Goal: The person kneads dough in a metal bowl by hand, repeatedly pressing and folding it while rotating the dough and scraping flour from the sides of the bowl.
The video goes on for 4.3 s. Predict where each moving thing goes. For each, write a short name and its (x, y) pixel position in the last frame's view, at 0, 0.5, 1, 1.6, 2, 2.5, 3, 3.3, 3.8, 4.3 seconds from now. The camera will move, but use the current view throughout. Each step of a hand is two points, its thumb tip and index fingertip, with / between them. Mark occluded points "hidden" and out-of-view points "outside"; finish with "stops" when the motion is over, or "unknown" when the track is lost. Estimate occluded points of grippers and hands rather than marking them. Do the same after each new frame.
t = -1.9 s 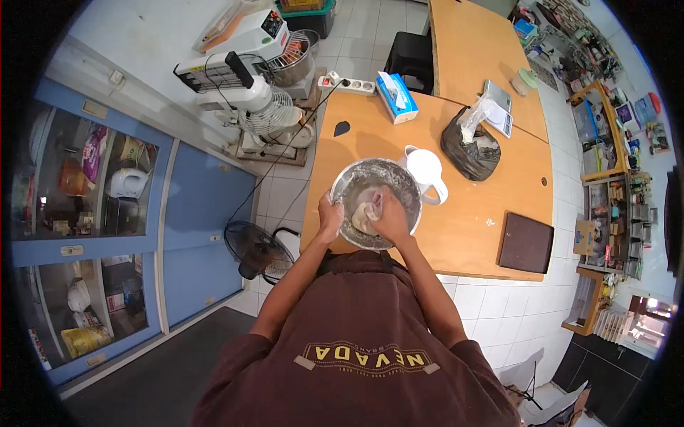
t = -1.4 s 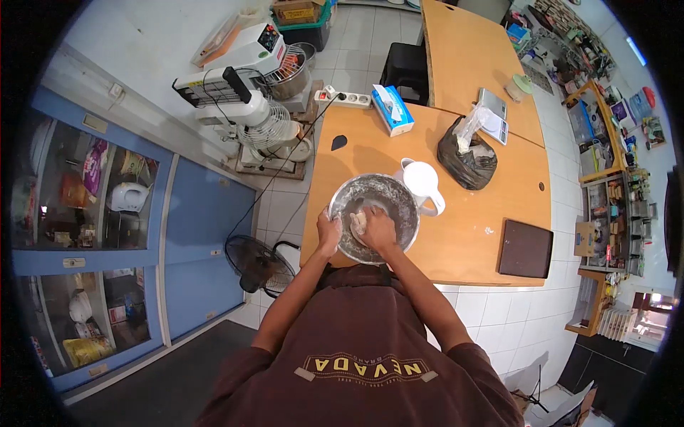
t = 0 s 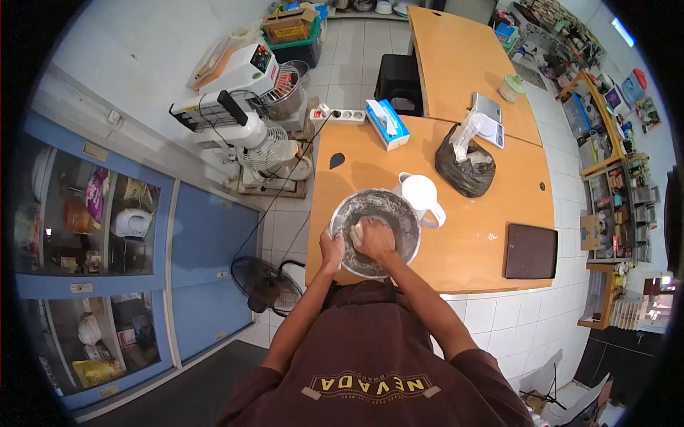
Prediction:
pale ball of dough: (364, 234) (371, 231) (369, 242) (369, 239) (370, 249) (366, 240) (370, 237) (369, 248) (364, 240) (371, 242)
right hand: (353, 233)/(364, 224) (370, 213)/(381, 210) (362, 246)/(367, 231) (365, 212)/(372, 215) (368, 246)/(375, 229) (357, 234)/(363, 223) (372, 222)/(388, 212) (372, 251)/(375, 227) (356, 229)/(363, 227) (373, 223)/(380, 223)

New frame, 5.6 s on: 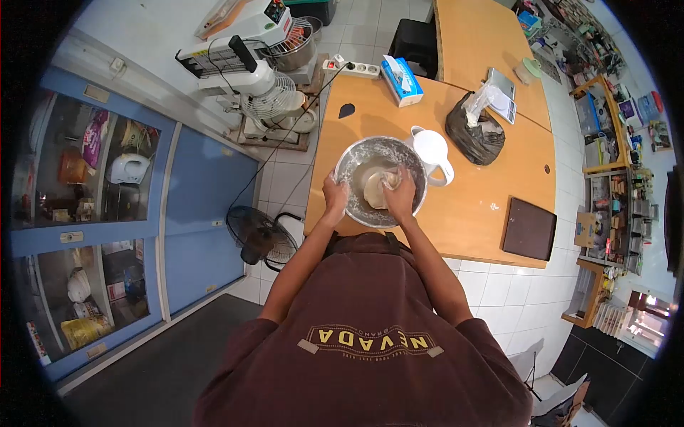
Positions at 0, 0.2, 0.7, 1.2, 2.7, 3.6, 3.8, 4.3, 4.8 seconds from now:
pale ball of dough: (378, 189) (377, 196) (368, 187) (377, 184) (375, 190) (368, 190) (371, 187) (373, 202) (369, 190)
right hand: (382, 177)/(394, 169) (377, 197)/(386, 177) (358, 182)/(366, 176) (383, 164)/(389, 167) (378, 177)/(389, 168) (363, 169)/(370, 169) (373, 162)/(380, 169) (370, 207)/(371, 187) (362, 171)/(372, 170)

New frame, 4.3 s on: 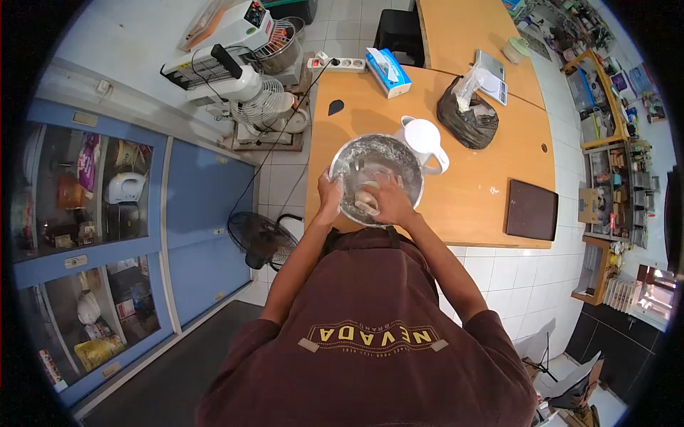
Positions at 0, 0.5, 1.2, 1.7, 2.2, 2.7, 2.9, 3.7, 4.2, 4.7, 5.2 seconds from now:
pale ball of dough: (369, 197) (365, 185) (366, 188) (360, 186) (369, 186) (381, 189) (382, 189) (378, 178) (384, 183) (377, 179) (376, 185)
left hand: (341, 176)/(341, 165) (337, 180)/(338, 168) (340, 176)/(340, 162) (337, 178)/(337, 166) (336, 181)/(335, 166) (371, 191)/(372, 160) (380, 202)/(385, 163) (375, 189)/(372, 158) (393, 191)/(390, 173) (397, 170)/(386, 162) (382, 189)/(387, 175)
right hand: (367, 203)/(366, 183) (356, 167)/(365, 165) (365, 189)/(373, 172) (351, 171)/(361, 164) (388, 177)/(399, 157) (410, 195)/(416, 183) (410, 195)/(415, 183) (405, 201)/(412, 188) stops

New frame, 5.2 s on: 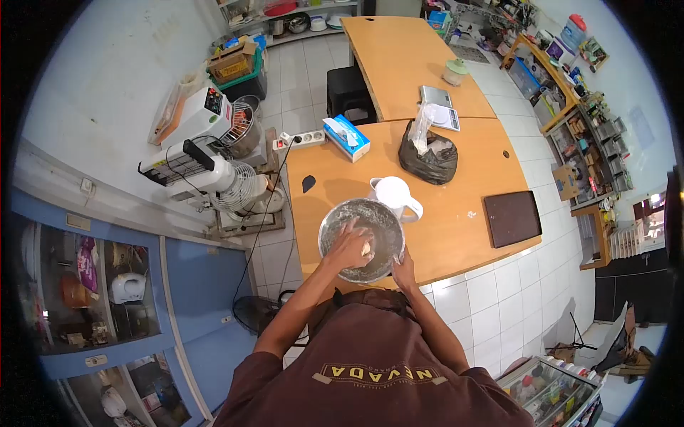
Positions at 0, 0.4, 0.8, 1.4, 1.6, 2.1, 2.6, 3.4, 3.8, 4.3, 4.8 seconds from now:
pale ball of dough: (363, 251) (361, 240) (364, 235) (369, 249) (365, 244) (365, 239) (369, 245) (360, 243) (366, 249) (359, 239) (362, 249)
left hand: (370, 252)/(370, 238) (383, 236)/(372, 233) (379, 225)/(368, 221) (381, 254)/(375, 245) (385, 241)/(375, 236) (371, 239)/(371, 227) (379, 243)/(372, 235) (369, 239)/(363, 230) (377, 255)/(374, 239) (381, 232)/(369, 226) (370, 255)/(371, 239)

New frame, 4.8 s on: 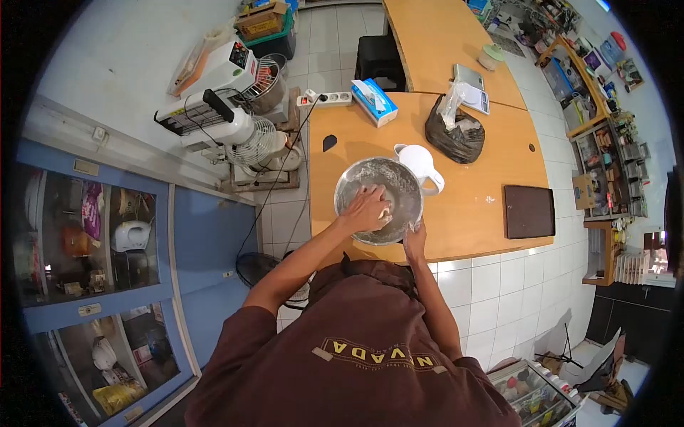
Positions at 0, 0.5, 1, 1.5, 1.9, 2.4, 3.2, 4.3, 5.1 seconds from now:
pale ball of dough: (378, 213) (381, 203) (379, 199) (382, 209) (376, 200) (374, 213) stops
left hand: (386, 221)/(388, 205) (400, 205)/(392, 192) (385, 196)/(384, 183) (389, 216)/(391, 198) (397, 201)/(388, 187) (380, 219)/(383, 197) (378, 223)/(390, 204) (383, 216)/(378, 195) (389, 203)/(381, 190)

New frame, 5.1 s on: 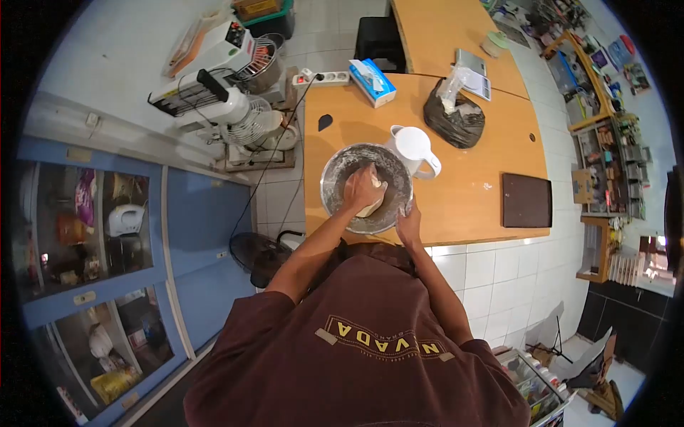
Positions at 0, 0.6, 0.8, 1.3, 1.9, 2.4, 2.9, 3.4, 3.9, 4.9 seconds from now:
pale ball of dough: (370, 195) (375, 193) (376, 190) (373, 184) (383, 190) (374, 186) stops
left hand: (384, 185)/(376, 171) (385, 195)/(381, 177) (386, 193)/(378, 176) (388, 177)/(376, 166) (393, 198)/(389, 175) (377, 171)/(368, 160) (380, 194)/(376, 178) (378, 180)/(371, 173) (376, 200)/(361, 178) (377, 202)/(366, 173)

